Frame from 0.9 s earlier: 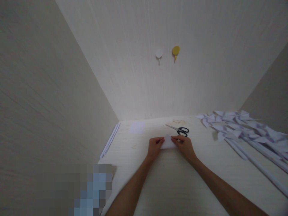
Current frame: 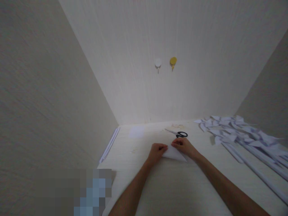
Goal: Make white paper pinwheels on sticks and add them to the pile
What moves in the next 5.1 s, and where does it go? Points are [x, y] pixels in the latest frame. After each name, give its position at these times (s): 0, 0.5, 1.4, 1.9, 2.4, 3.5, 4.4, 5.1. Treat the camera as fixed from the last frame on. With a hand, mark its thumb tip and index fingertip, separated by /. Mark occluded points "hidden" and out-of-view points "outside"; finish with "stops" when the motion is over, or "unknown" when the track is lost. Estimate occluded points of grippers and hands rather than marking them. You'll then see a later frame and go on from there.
white paper square: [172, 154] [178, 157] [171, 148] hidden hidden [165, 143] [168, 143] [166, 141]
left hand: [168, 148]/[170, 151] [172, 152]/[175, 151] [181, 163]/[175, 148] [169, 153]/[166, 142] [166, 151]/[161, 141] [167, 156]/[163, 145] [173, 155]/[168, 144] [165, 157]/[161, 144]
right hand: [172, 144]/[172, 146] [172, 146]/[173, 147] [176, 140]/[174, 141] [166, 149]/[160, 144] [166, 149]/[160, 145] [170, 148]/[169, 141] [178, 149]/[172, 140] [175, 147]/[171, 139]

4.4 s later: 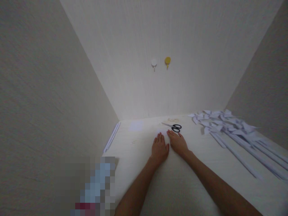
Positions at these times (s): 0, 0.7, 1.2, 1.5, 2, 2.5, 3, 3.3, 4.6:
white paper square: [164, 134] [162, 132] [162, 133] [161, 134] [165, 137] [163, 139] [163, 140] [163, 139] [169, 137]
left hand: [168, 144]/[163, 135] [160, 145]/[158, 135] [164, 143]/[163, 135] [164, 145]/[158, 137] [164, 143]/[162, 136] [164, 143]/[162, 139] [164, 144]/[163, 140] [164, 143]/[164, 141] [161, 137]/[163, 141]
right hand: [172, 139]/[167, 132] [170, 137]/[166, 131] [166, 140]/[162, 136] [169, 136]/[167, 134] [168, 136]/[167, 136] [165, 140]/[162, 139] [165, 141]/[163, 138] [165, 141]/[164, 140] [176, 126]/[171, 132]

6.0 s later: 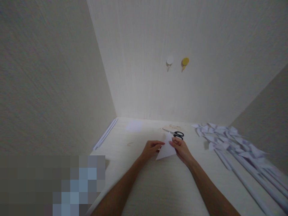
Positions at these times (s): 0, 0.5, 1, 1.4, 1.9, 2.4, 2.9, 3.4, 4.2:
white paper square: [167, 148] [165, 141] [166, 142] [162, 140] [161, 139] [157, 145] [162, 148] [163, 151] [163, 153]
left hand: [162, 146]/[165, 145] [161, 144]/[160, 138] [165, 150]/[163, 138] [158, 139]/[158, 143] [160, 141]/[161, 141] [154, 142]/[157, 136] [162, 144]/[163, 146] [163, 149]/[165, 146] [164, 147]/[163, 150]
right hand: [170, 142]/[169, 141] [168, 144]/[170, 147] [166, 147]/[174, 149] [169, 141]/[170, 141] [165, 151]/[157, 143] [163, 155]/[156, 153] [166, 146]/[167, 148] [166, 144]/[168, 147] [165, 145]/[166, 149]

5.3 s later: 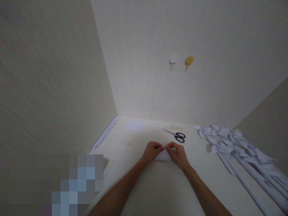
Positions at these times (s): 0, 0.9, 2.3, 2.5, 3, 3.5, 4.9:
white paper square: [164, 155] [165, 157] [168, 155] [169, 155] [167, 148] [162, 145] [162, 140]
left hand: [164, 148]/[160, 153] [164, 149]/[163, 154] [176, 174]/[177, 158] [179, 176]/[177, 157] [173, 166]/[171, 151] [165, 154]/[157, 142] [166, 155]/[158, 143]
right hand: [167, 147]/[167, 150] [166, 148]/[168, 150] [168, 144]/[169, 146] [168, 144]/[168, 146] [172, 140]/[172, 142] [164, 149]/[161, 148] [168, 149]/[168, 141]

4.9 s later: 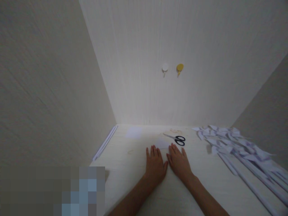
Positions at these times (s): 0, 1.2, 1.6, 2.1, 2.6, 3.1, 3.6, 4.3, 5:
white paper square: [162, 145] [160, 144] [159, 147] [158, 149] [155, 143] [156, 141] [157, 143] [160, 145] [165, 146]
black-handled scissors: [175, 138] [175, 138] [175, 138] [175, 138] [174, 138] [173, 143] [174, 146] [188, 161] [181, 171]
left hand: [167, 160]/[158, 149] [158, 156]/[151, 146] [157, 154]/[153, 146] [154, 148]/[153, 147] [156, 145]/[154, 145] [157, 146]/[155, 145] [158, 148]/[155, 146] [161, 149]/[162, 151] [165, 152]/[166, 150]
right hand: [169, 154]/[169, 146] [169, 154]/[169, 146] [166, 152]/[164, 150] [167, 153]/[162, 152] [176, 144]/[176, 138] [176, 145]/[174, 144] [179, 150]/[176, 148] [187, 168]/[185, 159] [186, 184]/[180, 172]

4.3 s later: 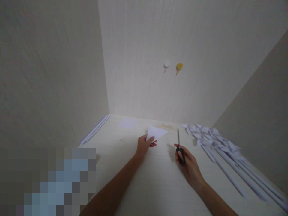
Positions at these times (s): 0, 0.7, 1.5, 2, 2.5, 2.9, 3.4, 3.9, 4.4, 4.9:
white paper square: [154, 133] [159, 134] [160, 135] [160, 135] [159, 136] [159, 135] [154, 132] [159, 136] [172, 149] [173, 150]
black-handled scissors: [179, 146] [172, 157] [170, 157] [170, 157] [170, 157] [170, 157] [173, 155] [176, 150] [171, 145] [171, 145]
left hand: [155, 137]/[155, 139] [159, 139]/[159, 138] [160, 141]/[161, 140] [160, 141]/[161, 140] [160, 141]/[161, 140] [160, 141]/[161, 140] [155, 136]/[155, 136] [159, 138]/[162, 140] [168, 150]/[171, 157] [169, 153]/[171, 158]
right hand: [178, 152]/[176, 146] [175, 166]/[170, 158] [174, 167]/[170, 160] [174, 167]/[170, 160] [174, 167]/[170, 160] [174, 167]/[170, 160] [175, 163]/[173, 157] [185, 157]/[178, 154] [184, 150]/[177, 150] [180, 153]/[177, 150]

